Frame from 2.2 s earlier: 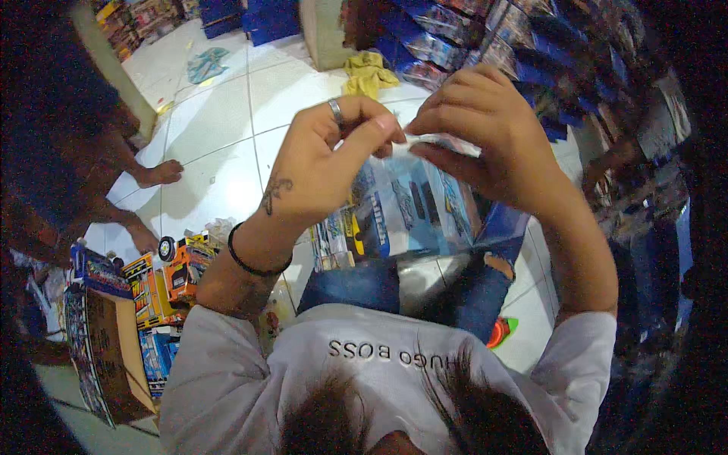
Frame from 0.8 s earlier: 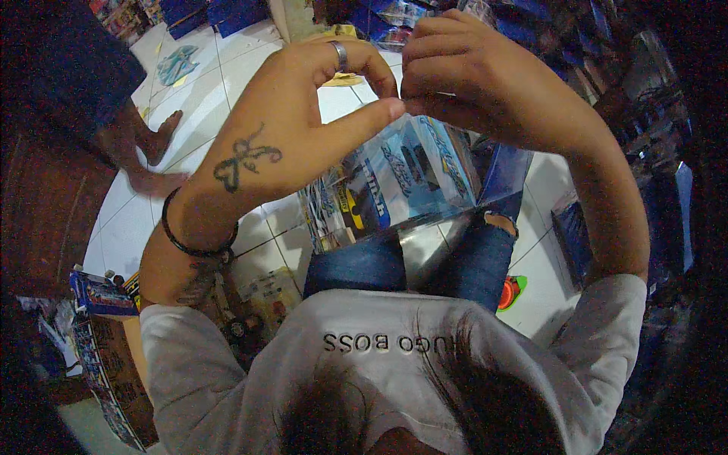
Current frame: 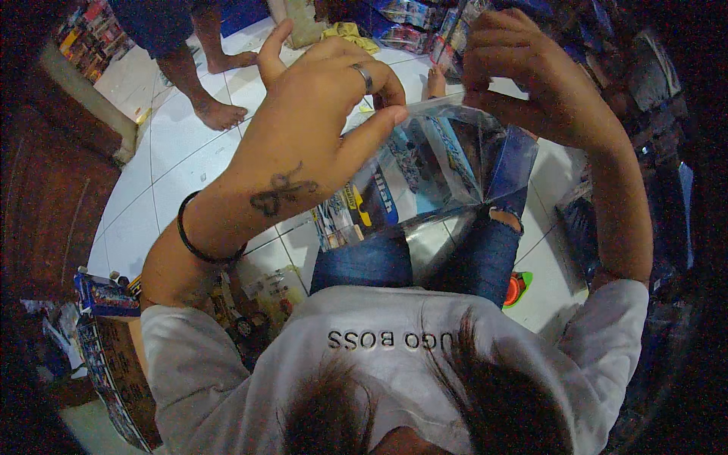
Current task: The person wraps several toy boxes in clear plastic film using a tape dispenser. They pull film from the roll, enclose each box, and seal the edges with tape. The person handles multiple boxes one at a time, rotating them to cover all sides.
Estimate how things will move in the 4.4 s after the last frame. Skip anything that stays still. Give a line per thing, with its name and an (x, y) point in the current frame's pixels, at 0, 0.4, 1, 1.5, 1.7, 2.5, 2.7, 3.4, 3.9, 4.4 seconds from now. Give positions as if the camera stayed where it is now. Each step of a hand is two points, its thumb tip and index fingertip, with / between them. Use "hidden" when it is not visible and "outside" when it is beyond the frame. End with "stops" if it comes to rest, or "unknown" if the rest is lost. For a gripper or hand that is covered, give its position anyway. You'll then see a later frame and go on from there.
blue toy truck in clear plastic wrap: (423, 171) (416, 175) (413, 174) (415, 175) (411, 175) (425, 181) (430, 184) (437, 171) (414, 185) (414, 181)
left hand: (391, 121)/(381, 110) (345, 135)/(338, 116) (399, 118)/(386, 104) (403, 124)/(391, 116) (409, 119)/(403, 126) (352, 147)/(343, 129) (375, 143)/(369, 121) (379, 140)/(377, 135) (322, 161)/(319, 134) (377, 131)/(374, 122)
right hand: (451, 115)/(447, 102) (432, 121)/(436, 111) (427, 115)/(418, 99) (434, 126)/(422, 102) (429, 121)/(417, 105) (422, 132)/(429, 123) (403, 137)/(400, 122) (456, 133)/(443, 113) (424, 149)/(421, 141) (418, 139)/(416, 128)

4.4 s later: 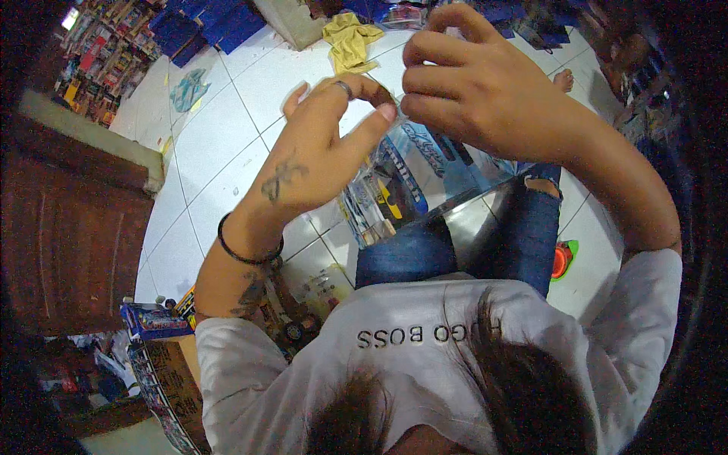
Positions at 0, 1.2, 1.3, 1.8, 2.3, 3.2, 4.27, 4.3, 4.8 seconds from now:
blue toy truck in clear plastic wrap: (435, 165) (434, 166) (431, 167) (445, 154) (432, 164) (448, 154) (435, 167) (435, 168) (449, 159)
left hand: (386, 119)/(382, 111) (398, 118)/(393, 116) (397, 115)/(395, 120) (406, 139)/(401, 140) (369, 160)/(360, 139) (409, 143)/(404, 140) (414, 122)/(413, 123) (411, 124)/(409, 123) (405, 152)/(404, 145)
right hand: (430, 120)/(426, 108) (436, 119)/(434, 106) (433, 119)/(428, 106) (475, 115)/(464, 91) (438, 139)/(433, 123) (505, 110)/(498, 87) (440, 131)/(432, 116) (440, 132)/(432, 117) (502, 109)/(500, 93)

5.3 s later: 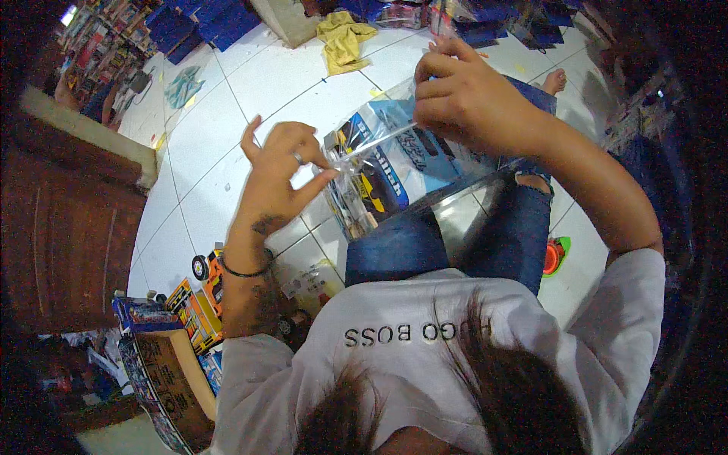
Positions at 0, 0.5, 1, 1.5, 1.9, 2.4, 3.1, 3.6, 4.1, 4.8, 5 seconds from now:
blue toy truck in clear plastic wrap: (427, 154) (430, 153) (431, 160) (436, 146) (422, 154) (431, 148) (453, 138) (454, 141) (453, 175) (460, 171) (457, 185)
green and orange tape dispenser: (555, 255) (555, 255) (555, 255) (555, 255) (555, 255) (555, 255) (555, 255) (555, 255) (558, 244) (579, 155) (392, 161)
left hand: (337, 171)/(327, 154) (396, 126)/(392, 119) (394, 146)/(392, 140) (389, 154)/(386, 149) (363, 174)/(362, 170) (356, 186)/(351, 174) (360, 159)/(357, 152) (396, 213)/(378, 148) (467, 249)/(447, 183) (459, 247)/(458, 193) (459, 248)/(461, 195)
right hand: (435, 124)/(433, 114) (434, 123)/(429, 113) (429, 133)/(424, 123) (474, 121)/(455, 96) (431, 153)/(403, 134) (392, 192)/(389, 179) (379, 190)/(376, 168) (415, 193)/(405, 163) (555, 241)/(553, 248) (600, 163)/(617, 118) (409, 138)/(408, 102)

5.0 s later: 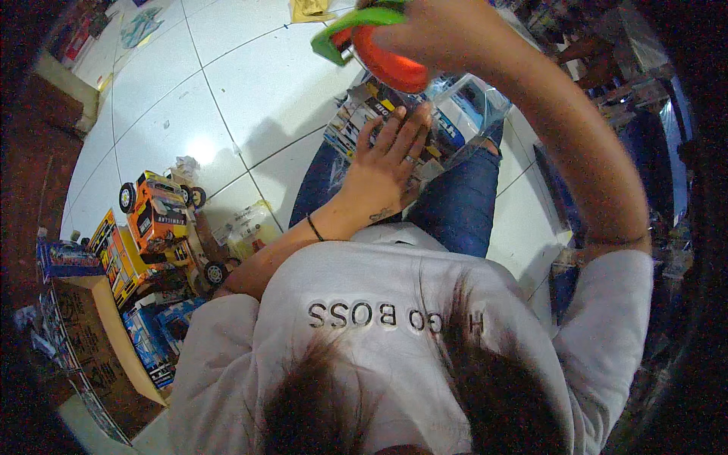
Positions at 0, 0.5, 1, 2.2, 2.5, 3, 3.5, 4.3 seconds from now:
blue toy truck in clear plastic wrap: (419, 116) (411, 117) (420, 110) (420, 96) (430, 76) (423, 82) (415, 94) (566, 84)
green and orange tape dispenser: (375, 45) (357, 70) (482, 190) (520, 217) (504, 217) stops
left hand: (414, 185)/(422, 125) (412, 183)/(425, 125) (402, 177)/(418, 117) (435, 202)/(451, 145) (399, 154)/(391, 88) (232, 93)/(220, 91) (245, 72)/(245, 66) unknown
right hand: (391, 38)/(392, 14) (385, 60)/(372, 36) (489, 240)/(494, 192) (522, 219)/(530, 223) (523, 174)/(540, 178) (552, 99)/(533, 90) (452, 36)/(425, 9) (595, 198)/(595, 171)

